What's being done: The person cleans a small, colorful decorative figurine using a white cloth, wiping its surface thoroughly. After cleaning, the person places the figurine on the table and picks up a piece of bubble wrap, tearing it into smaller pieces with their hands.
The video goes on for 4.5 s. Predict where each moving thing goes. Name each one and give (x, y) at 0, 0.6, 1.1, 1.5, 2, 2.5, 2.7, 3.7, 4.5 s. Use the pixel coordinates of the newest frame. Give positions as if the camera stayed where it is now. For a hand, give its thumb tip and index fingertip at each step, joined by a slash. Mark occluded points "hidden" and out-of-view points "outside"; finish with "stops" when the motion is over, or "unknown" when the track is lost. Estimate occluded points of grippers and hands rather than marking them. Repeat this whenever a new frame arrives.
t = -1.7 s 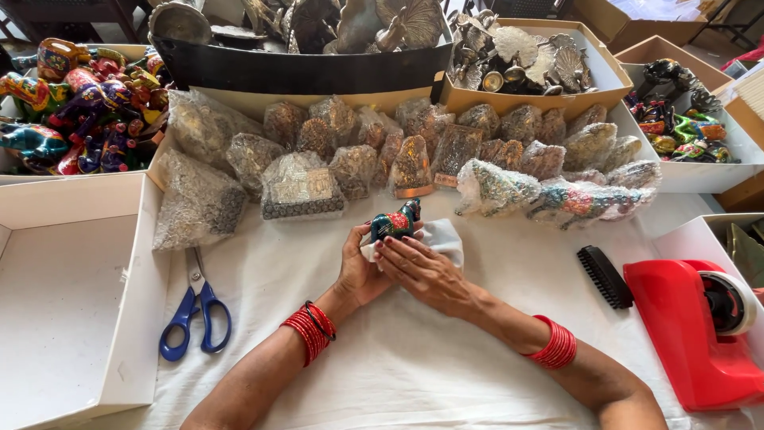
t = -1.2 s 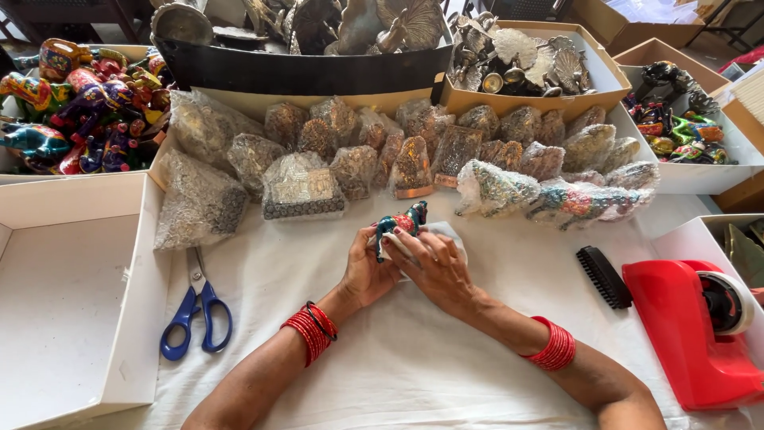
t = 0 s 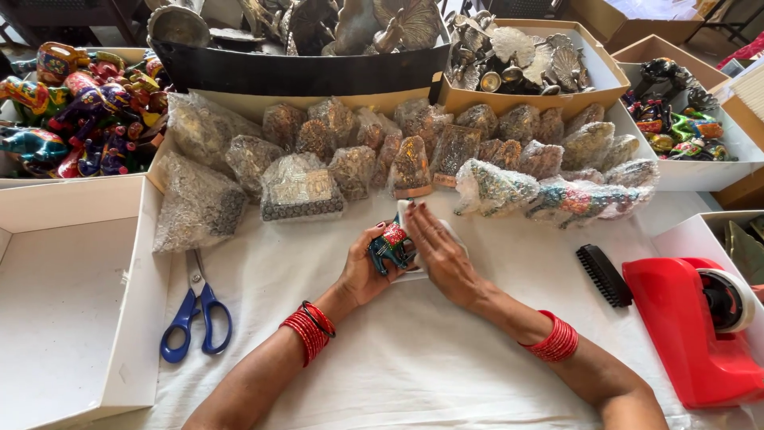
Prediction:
teal painted horse figurine: (393, 242) (395, 245) (399, 236) (398, 249) (404, 237) (410, 257) (405, 251) (417, 256) (426, 265)
white cloth: (418, 239) (417, 240) (429, 249) (423, 236) (427, 246) (429, 247) (427, 247) (430, 236) (442, 225)
left hand: (380, 225)/(398, 227) (384, 228)/(403, 229) (367, 215)/(407, 228) (365, 221)/(410, 234) (365, 220)/(407, 233) (385, 229)/(419, 239) (392, 234)/(411, 230) (428, 264)/(416, 245) (435, 279)/(430, 247)
right hand: (425, 243)/(409, 216) (432, 237)/(414, 208) (392, 288)/(378, 281) (432, 244)/(423, 207) (396, 289)/(376, 280) (446, 245)/(435, 198) (435, 236)/(428, 207) (447, 233)/(426, 212) (453, 211)/(442, 206)

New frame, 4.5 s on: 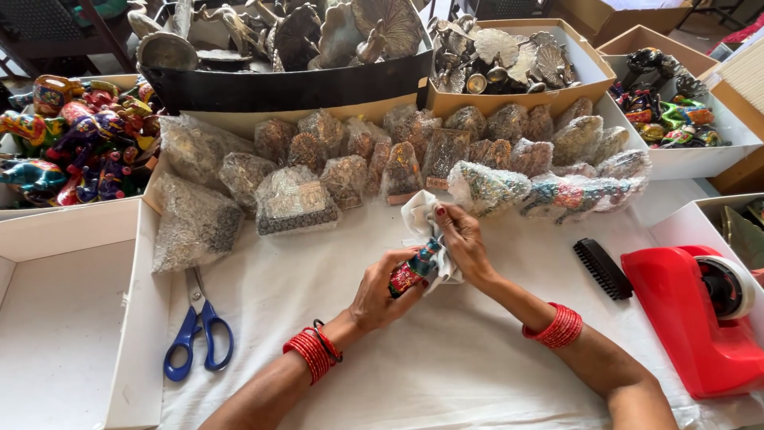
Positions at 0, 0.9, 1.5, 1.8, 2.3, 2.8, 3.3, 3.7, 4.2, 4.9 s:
teal painted horse figurine: (412, 270) (398, 256) (405, 282) (407, 280) (410, 277) (407, 269) (404, 255) (408, 264) (406, 257) (392, 266)
white cloth: (430, 229) (432, 236) (422, 256) (418, 259) (436, 263) (432, 274) (425, 278) (433, 279) (428, 288) (429, 276)
left hand: (422, 284)/(414, 253) (412, 267)/(399, 242) (414, 286)/(413, 262) (414, 282)/(412, 269) (415, 289)/(419, 266) (416, 282)/(418, 263) (398, 251)/(400, 244) (412, 265)/(411, 256) (406, 256)/(404, 245) (382, 243)/(390, 253)
right hand: (439, 215)/(429, 211) (463, 223)/(450, 222) (429, 239)/(421, 244) (430, 254)/(427, 250) (455, 247)/(434, 240) (443, 246)/(423, 235) (439, 253)/(424, 244) (447, 249)/(434, 246) (437, 259)/(434, 243) (452, 252)/(449, 240)

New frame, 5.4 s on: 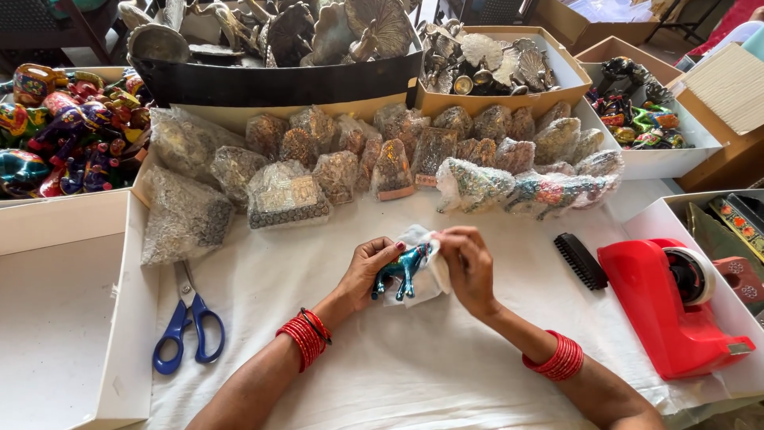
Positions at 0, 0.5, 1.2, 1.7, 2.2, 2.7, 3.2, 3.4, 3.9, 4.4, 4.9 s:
teal painted horse figurine: (402, 265) (386, 247) (386, 248) (390, 251) (398, 255) (398, 270) (398, 271) (406, 269) (405, 268) (385, 246) (394, 262)
white cloth: (427, 265) (424, 261) (444, 244) (413, 278) (444, 236) (419, 242) (416, 243) (424, 242) (419, 242) (418, 244) (409, 235)
left hand: (398, 244)/(397, 255) (376, 227)/(378, 236) (375, 228)/(381, 239) (380, 232)/(384, 240) (391, 235)/(393, 243) (396, 244)/(395, 252) (395, 242)/(392, 253) (403, 248)/(402, 255) (404, 250)/(404, 256) (373, 229)/(374, 241) (389, 241)/(393, 237)
right hand: (442, 246)/(437, 239) (453, 235)/(446, 229) (448, 249)/(443, 224) (419, 291)/(410, 248) (445, 248)/(458, 235) (432, 264)/(437, 259) (427, 271)/(430, 265) (439, 248)/(441, 245) (431, 259)/(422, 241) (427, 263)/(418, 245) (426, 267)/(415, 243)

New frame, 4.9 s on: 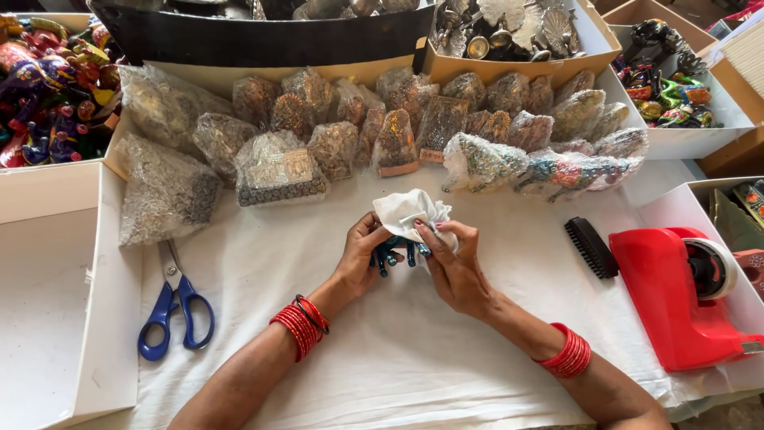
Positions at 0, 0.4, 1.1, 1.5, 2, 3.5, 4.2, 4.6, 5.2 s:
teal painted horse figurine: (395, 245) (399, 229) (397, 230) (398, 230) (403, 245) (425, 244) (421, 229) (399, 214) (402, 218)
white cloth: (413, 217) (424, 247) (422, 252) (433, 234) (428, 222) (434, 196) (432, 213) (418, 231) (420, 226)
left hand: (390, 222)/(395, 218) (388, 218)/(391, 219) (385, 218)/(391, 220) (385, 216)/(393, 218) (398, 225)/(404, 233) (425, 263)/(423, 234) (413, 241)/(415, 221) (393, 220)/(395, 206) (396, 225)/(399, 209)
right hand: (430, 253)/(419, 227) (431, 246)/(421, 222) (435, 247)/(421, 222) (453, 232)/(447, 213) (448, 238)/(436, 212) (461, 223)/(456, 197) (441, 239)/(440, 214) (420, 259)/(412, 227) (424, 260)/(418, 222)

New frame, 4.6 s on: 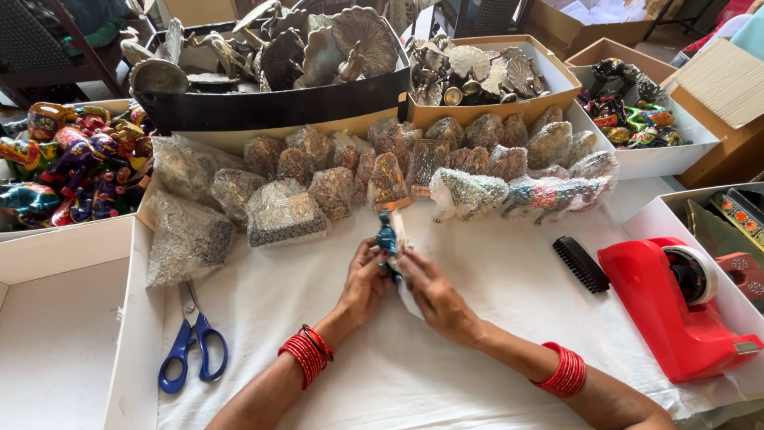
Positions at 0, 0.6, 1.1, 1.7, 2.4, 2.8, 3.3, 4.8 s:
teal painted horse figurine: (389, 246) (392, 249) (405, 262) (398, 250) (394, 242) (398, 253) (382, 251) (394, 262)
white cloth: (405, 259) (407, 255) (415, 245) (415, 253) (401, 257) (418, 252) (388, 248) (415, 230)
left hand: (383, 252)/(386, 240) (386, 256)/(389, 242) (398, 261)/(400, 245) (394, 258)/(388, 223) (389, 255)/(390, 228) (391, 256)/(394, 232) (386, 252)/(393, 239) (395, 263)/(398, 241)
right hand: (410, 285)/(399, 255) (414, 286)/(404, 250) (426, 273)/(425, 257) (420, 273)/(412, 258) (407, 301)/(392, 291) (429, 263)/(418, 250) (409, 294)/(393, 268) (426, 267)/(417, 235)

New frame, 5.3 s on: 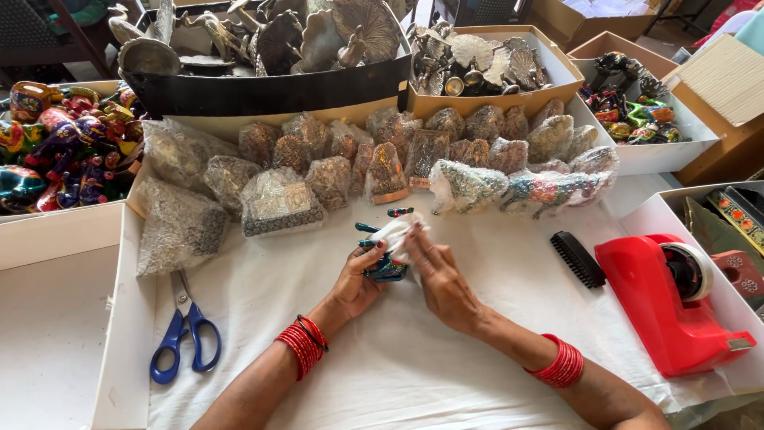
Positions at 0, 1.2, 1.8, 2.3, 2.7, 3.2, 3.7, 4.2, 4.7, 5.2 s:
teal painted horse figurine: (384, 254) (384, 240) (385, 242) (401, 252) (401, 254) (395, 230) (403, 254) (402, 255) (400, 235) (392, 236)
white cloth: (400, 235) (395, 244) (401, 258) (418, 253) (422, 233) (397, 235) (417, 237) (415, 218) (404, 252) (402, 262)
left hand: (381, 243)/(391, 239) (376, 240)/(384, 235) (374, 241)/(381, 231) (386, 248)/(391, 236) (394, 259)/(396, 239) (385, 254)/(385, 224) (391, 258)/(393, 235) (400, 260)/(414, 238) (381, 255)/(406, 251) (369, 247)/(399, 251)
right hand: (419, 266)/(409, 237) (420, 285)/(394, 262) (411, 297)/(394, 262) (418, 287)/(410, 245) (422, 287)/(402, 258) (420, 289)/(397, 262) (423, 292)/(417, 245) (431, 277)/(419, 236) (413, 291)/(395, 270) (405, 305)/(382, 288)

